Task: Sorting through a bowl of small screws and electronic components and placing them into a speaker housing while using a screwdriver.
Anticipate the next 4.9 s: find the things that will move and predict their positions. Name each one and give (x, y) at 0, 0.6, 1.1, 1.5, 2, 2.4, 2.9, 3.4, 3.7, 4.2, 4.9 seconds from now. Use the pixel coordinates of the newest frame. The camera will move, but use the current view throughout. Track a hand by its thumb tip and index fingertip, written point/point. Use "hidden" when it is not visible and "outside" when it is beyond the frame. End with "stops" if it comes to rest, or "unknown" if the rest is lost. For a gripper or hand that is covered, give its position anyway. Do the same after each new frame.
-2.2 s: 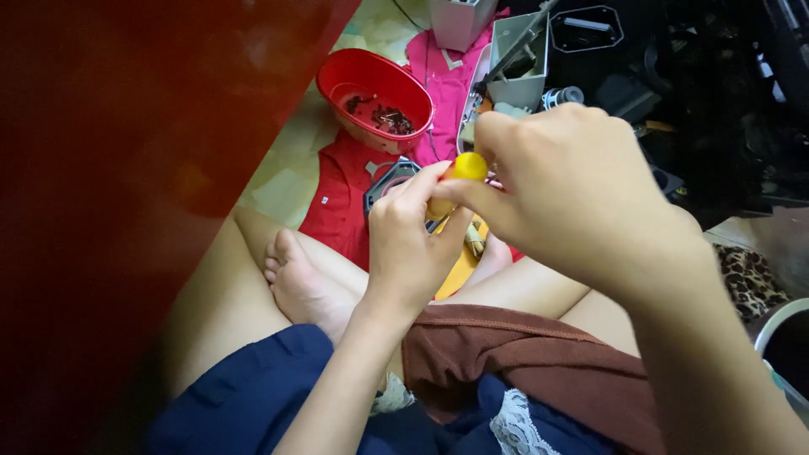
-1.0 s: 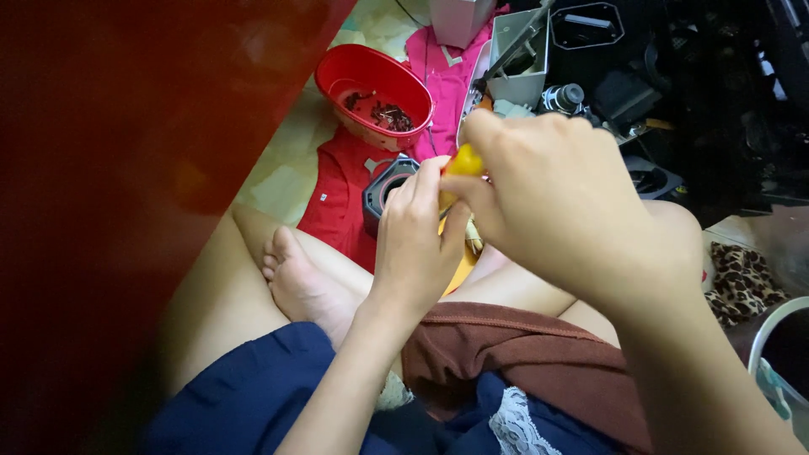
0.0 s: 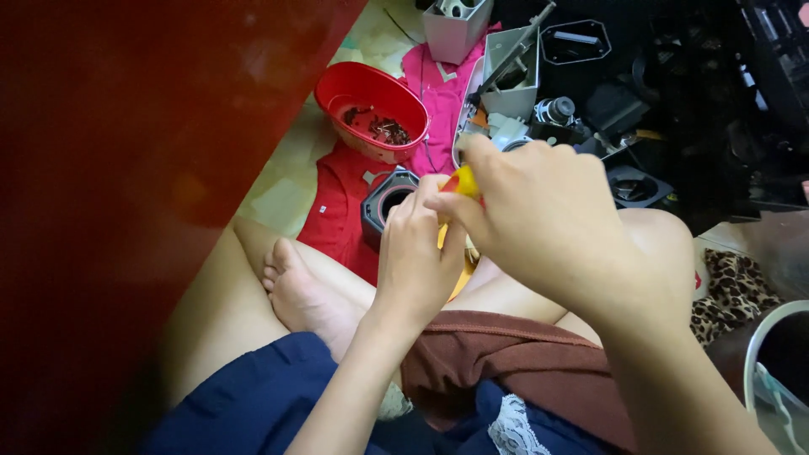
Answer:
yellow and red screwdriver: (458, 187) (450, 195) (443, 201) (439, 176) (430, 183) (434, 173) (433, 200) (453, 195) (456, 176) (443, 184) (457, 193)
left hand: (460, 216)/(457, 193) (451, 223)/(450, 194) (481, 227)/(463, 187) (484, 196)/(455, 171) (456, 201)/(447, 203) (466, 207)/(458, 192) (461, 209)/(450, 195) (478, 216)/(465, 207) (481, 199)/(464, 185) (473, 189)/(467, 176) (482, 209)/(472, 198)
right hand: (446, 192)/(486, 164) (437, 212)/(480, 187) (423, 219)/(470, 196) (422, 169)/(466, 171) (417, 190)/(467, 180) (419, 193)/(466, 162) (431, 211)/(452, 181) (437, 161)/(495, 167) (435, 179)/(498, 180) (434, 187)/(475, 171) (441, 198)/(498, 190)

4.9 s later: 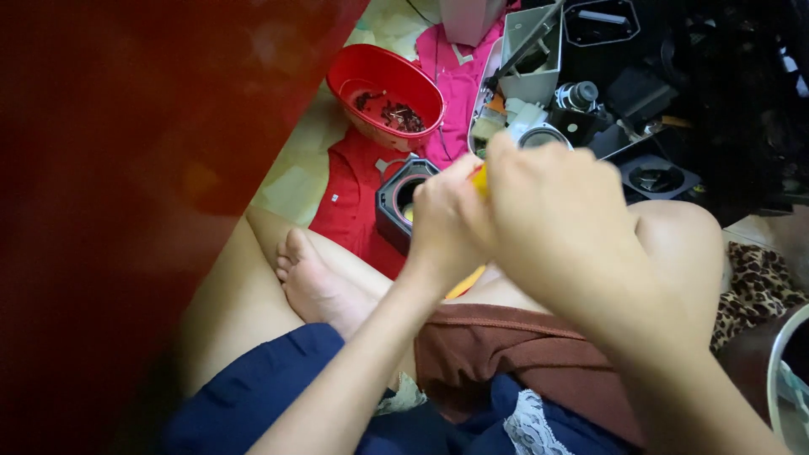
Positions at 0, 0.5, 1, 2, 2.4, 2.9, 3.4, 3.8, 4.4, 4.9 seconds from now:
yellow and red screwdriver: (478, 181) (480, 190) (479, 192) (486, 189) (478, 198) (480, 198) (489, 194) (476, 193) (482, 200) (565, 170)
left hand: (503, 197)/(493, 186) (502, 212)/(490, 203) (506, 213)/(489, 198) (489, 213)/(496, 184) (479, 218)/(488, 179) (500, 214)/(486, 186) (507, 203)/(493, 175) (484, 207)/(470, 179) (470, 242)/(453, 158) (414, 269)/(372, 204)
right hand: (461, 186)/(521, 178) (457, 203)/(525, 191) (459, 206)/(512, 187) (490, 205)/(497, 151) (483, 220)/(476, 173) (509, 205)/(486, 165) (496, 186)/(524, 162) (483, 203)/(483, 142) (450, 208)/(512, 185) (619, 147)/(623, 173)

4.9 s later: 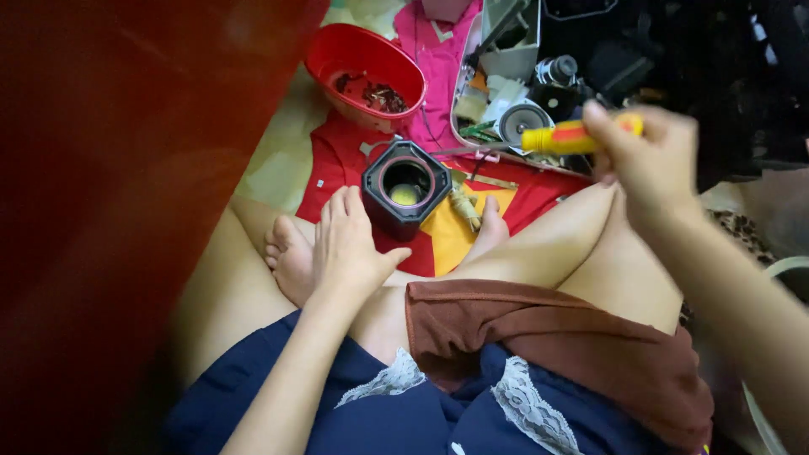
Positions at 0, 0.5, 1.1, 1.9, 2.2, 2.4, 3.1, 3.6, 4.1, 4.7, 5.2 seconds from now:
yellow and red screwdriver: (544, 140) (553, 164) (556, 178) (528, 166) (513, 162) (489, 157) (482, 146) (481, 158) (478, 154) (477, 157) (472, 152)
black octagonal speaker housing: (404, 190) (441, 175) (437, 216) (392, 223) stops
left hand: (401, 251)/(354, 188) (433, 207)/(381, 152) (459, 234)/(409, 165) (457, 230)/(420, 174) (458, 230)/(419, 174) (457, 229)/(417, 172) (493, 168)/(483, 131) (499, 173)/(488, 138) (484, 181)/(477, 146) (477, 184)/(473, 158) (478, 181)/(472, 157)
right hand: (596, 113)/(601, 139) (592, 163)/(587, 183) (619, 161)/(611, 175) (560, 135)/(572, 146) (534, 131)/(553, 134) (490, 142)/(516, 131) (466, 144)/(544, 138) (507, 147)/(521, 115) (503, 164)/(480, 101) (490, 160)/(505, 132) (483, 166)/(482, 110)

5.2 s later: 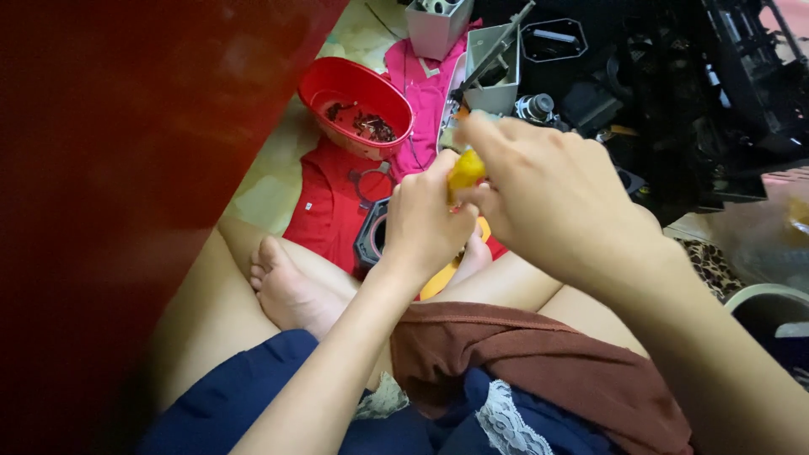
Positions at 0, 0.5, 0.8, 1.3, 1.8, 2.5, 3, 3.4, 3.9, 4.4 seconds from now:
yellow and red screwdriver: (461, 177) (462, 177) (456, 180) (471, 184) (474, 189) (463, 197) (465, 196) (469, 191) (470, 190) (463, 196)
left hand: (466, 204)/(460, 181) (471, 201)/(462, 179) (478, 196)/(461, 189) (478, 201)/(468, 169) (470, 184)/(486, 176) (477, 214)/(471, 190) (472, 220)/(467, 196) (463, 224)/(467, 194) (469, 222)/(468, 194) (468, 221)/(458, 199)
right hand: (472, 191)/(473, 139) (439, 194)/(498, 159) (476, 195)/(488, 154) (484, 198)/(473, 156) (476, 187)/(497, 163) (488, 208)/(474, 154) (472, 214)/(473, 124) (461, 196)/(521, 193) (467, 190)/(514, 186) (481, 201)/(475, 149)

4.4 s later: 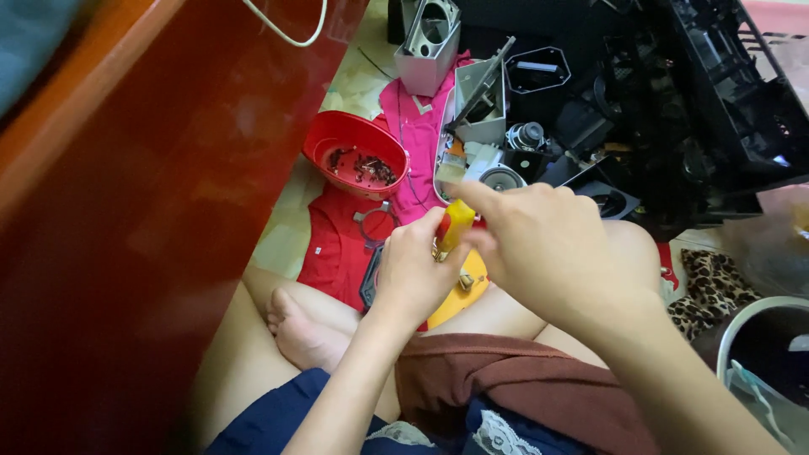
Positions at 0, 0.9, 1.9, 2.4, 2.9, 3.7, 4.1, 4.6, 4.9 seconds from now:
yellow and red screwdriver: (454, 227) (463, 231) (458, 225) (563, 220) (473, 244) (451, 258) (459, 238) (451, 242) (450, 243)
left hand: (463, 249)/(452, 228) (463, 255)/(461, 233) (457, 251)/(452, 236) (430, 314)/(352, 263) (435, 299)/(361, 250) stops
right hand: (470, 234)/(460, 184) (448, 217)/(515, 229) (455, 255)/(479, 155) (588, 202)/(593, 195) (475, 235)/(480, 220) (437, 270)/(443, 245) (449, 241)/(460, 224) (444, 241)/(454, 226) (443, 240)/(453, 225)

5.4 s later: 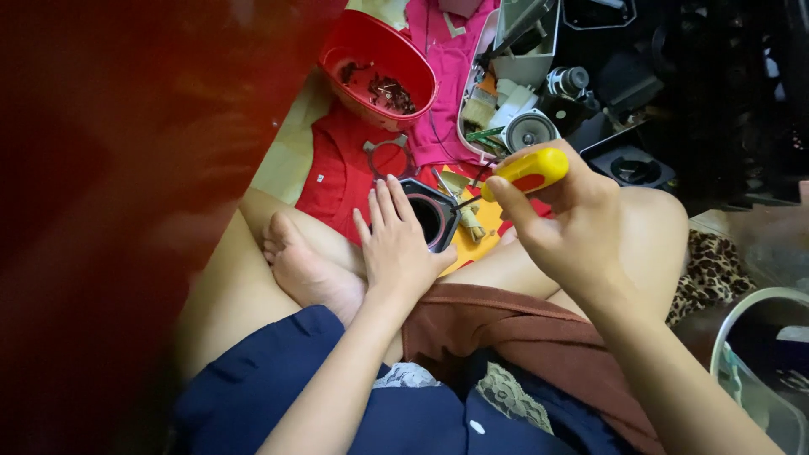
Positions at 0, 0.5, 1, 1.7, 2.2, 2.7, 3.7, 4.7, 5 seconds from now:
yellow and red screwdriver: (503, 183) (511, 169) (523, 183) (521, 171) (524, 160) (509, 178) (503, 171) (520, 159) (502, 181)
left hand: (450, 249)/(387, 178) (533, 227)/(502, 158) (523, 196)/(501, 182) (529, 182)/(517, 181) (535, 174)/(519, 176) (537, 198)/(515, 195) (532, 185)/(507, 190) (530, 173)/(509, 158) (515, 173)/(500, 192)
right hand: (494, 188)/(506, 166) (490, 168)/(512, 159) (511, 187)/(536, 136) (511, 161)/(562, 191) (506, 146)/(568, 171) (499, 189)/(566, 192) (510, 179)/(542, 165) (503, 143)/(571, 178) (509, 154)/(577, 203)

